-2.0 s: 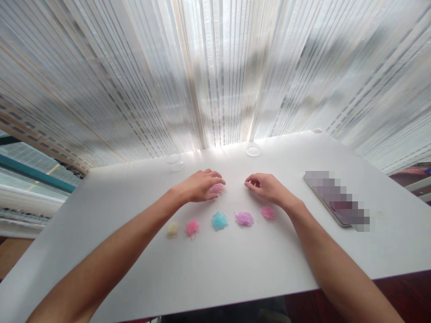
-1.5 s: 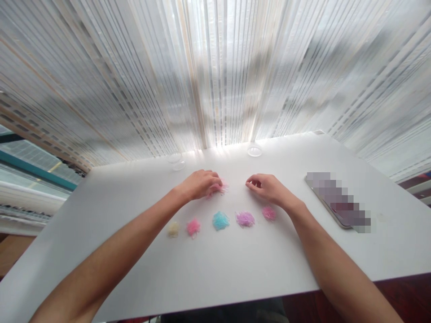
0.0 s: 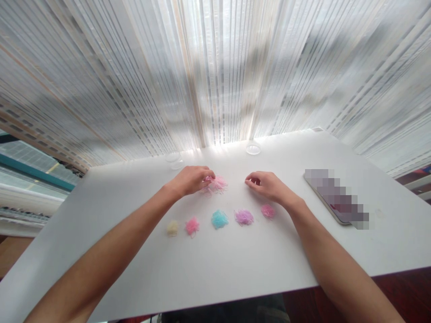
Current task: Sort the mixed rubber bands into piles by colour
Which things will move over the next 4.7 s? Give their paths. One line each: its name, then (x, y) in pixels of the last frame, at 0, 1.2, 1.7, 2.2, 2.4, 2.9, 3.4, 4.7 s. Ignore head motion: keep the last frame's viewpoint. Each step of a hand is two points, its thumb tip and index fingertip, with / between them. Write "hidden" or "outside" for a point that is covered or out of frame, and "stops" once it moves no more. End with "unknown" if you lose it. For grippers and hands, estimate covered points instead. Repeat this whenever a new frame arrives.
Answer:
small bunch of mixed pastel rubber bands: (208, 181) (207, 177) (206, 179) (220, 236) (227, 264) (223, 261) (220, 257) (220, 257)
left hand: (208, 181)/(212, 182) (209, 178)/(212, 179) (208, 180)/(211, 181) (215, 250)/(220, 256) (220, 259)/(219, 263) (219, 261)/(220, 255) (200, 209)/(203, 211) (209, 212)/(215, 208)
right hand: (247, 182)/(246, 186) (242, 186)/(241, 189) (242, 187)/(240, 191) (239, 190)/(238, 193) (232, 199)/(230, 201) (225, 213)/(224, 215) stops

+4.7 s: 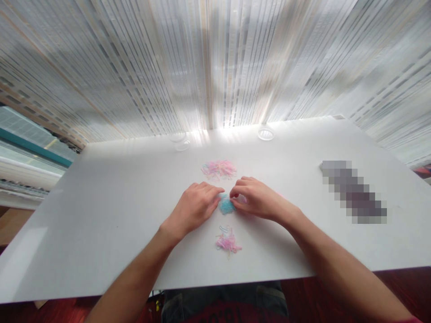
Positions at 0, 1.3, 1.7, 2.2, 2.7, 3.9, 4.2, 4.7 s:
left hand: (217, 197)/(223, 193) (230, 208)/(236, 205) (226, 207)/(231, 203) (216, 210)/(222, 206) (180, 209)/(186, 205) (167, 220)/(172, 218) (166, 220)/(171, 218) (170, 228)/(174, 225)
right hand: (233, 200)/(232, 203) (259, 183)/(258, 186) (293, 205)/(291, 208) (290, 207)/(288, 208) (249, 212)/(244, 214) (290, 205)/(289, 205) (286, 204)/(285, 204) (295, 207)/(292, 205)

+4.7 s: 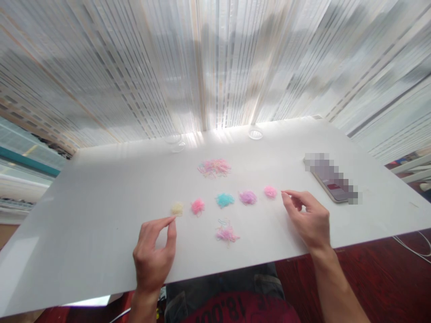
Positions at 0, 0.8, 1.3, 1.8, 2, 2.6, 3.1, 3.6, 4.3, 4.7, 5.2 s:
left hand: (172, 224)/(176, 221) (220, 235)/(224, 231) (219, 234)/(222, 228) (222, 233)/(227, 229) (221, 232)/(227, 229) (222, 225)/(225, 223) (218, 226)/(221, 220) (231, 230)/(234, 225) (227, 229)/(229, 224) stops
right hand: (285, 196)/(281, 195) (233, 231)/(229, 231) (236, 228)/(231, 229) (236, 227)/(233, 228) (237, 226)/(234, 227) (237, 224)/(234, 225) (238, 222)/(235, 223) (243, 218)/(239, 217) (233, 230)/(226, 226) (235, 226)/(233, 225) (234, 227)/(233, 230)

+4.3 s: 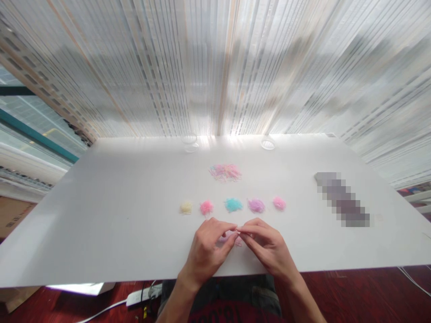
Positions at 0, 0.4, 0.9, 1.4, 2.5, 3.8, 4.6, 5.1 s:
left hand: (235, 233)/(237, 229) (233, 234)/(236, 231) (234, 234)/(236, 231) (234, 234)/(236, 233) (231, 232)/(232, 233) (214, 226)/(217, 221) (225, 235)/(227, 231) (204, 213)/(204, 211)
right hand: (242, 235)/(235, 230) (243, 232)/(241, 230) (242, 232)/(240, 235) (240, 235)/(238, 234) (243, 230)/(242, 233) (250, 231)/(245, 228) (242, 236)/(239, 237) (247, 235)/(242, 236)

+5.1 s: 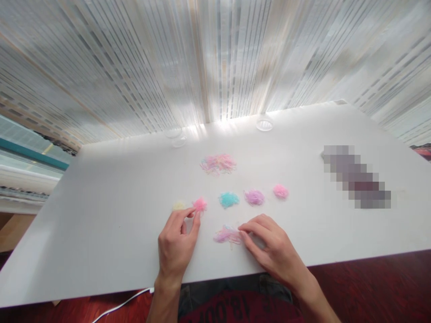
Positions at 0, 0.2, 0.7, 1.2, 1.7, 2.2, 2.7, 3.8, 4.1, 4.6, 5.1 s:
left hand: (197, 214)/(196, 211) (195, 212)/(196, 211) (193, 216)/(195, 212) (230, 245)/(227, 225) (223, 237)/(226, 233) (223, 234)/(226, 234) (223, 234)/(226, 233) stops
right hand: (245, 232)/(240, 235) (245, 232)/(240, 235) (245, 234)/(239, 233) (241, 238)/(237, 233) (240, 235)/(237, 235) (241, 233)/(238, 237) (245, 230)/(241, 232) (235, 226)/(232, 227) (234, 227)/(234, 230) (236, 226)/(235, 229) (238, 221)/(235, 229)

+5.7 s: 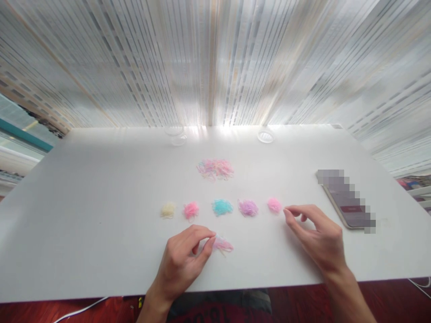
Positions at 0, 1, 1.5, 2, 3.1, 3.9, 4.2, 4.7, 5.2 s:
single blue rubber band: hidden hidden hidden hidden hidden (222, 239) (221, 238) (222, 233) (219, 207)
left hand: (211, 239)/(215, 238) (211, 238)/(214, 238) (206, 243)/(213, 233) (210, 243)/(214, 239) (213, 244)/(219, 241) (213, 243)/(218, 240) (213, 242)/(216, 243) (213, 237)/(217, 235) (213, 210)/(217, 207)
right hand: (288, 211)/(287, 213) (285, 211)/(284, 207) (229, 245)/(223, 239) (226, 240)/(223, 242) (231, 241)/(226, 241) (231, 240)/(226, 242) (231, 241)/(225, 242) (234, 237)/(228, 237) (237, 233)/(231, 235)

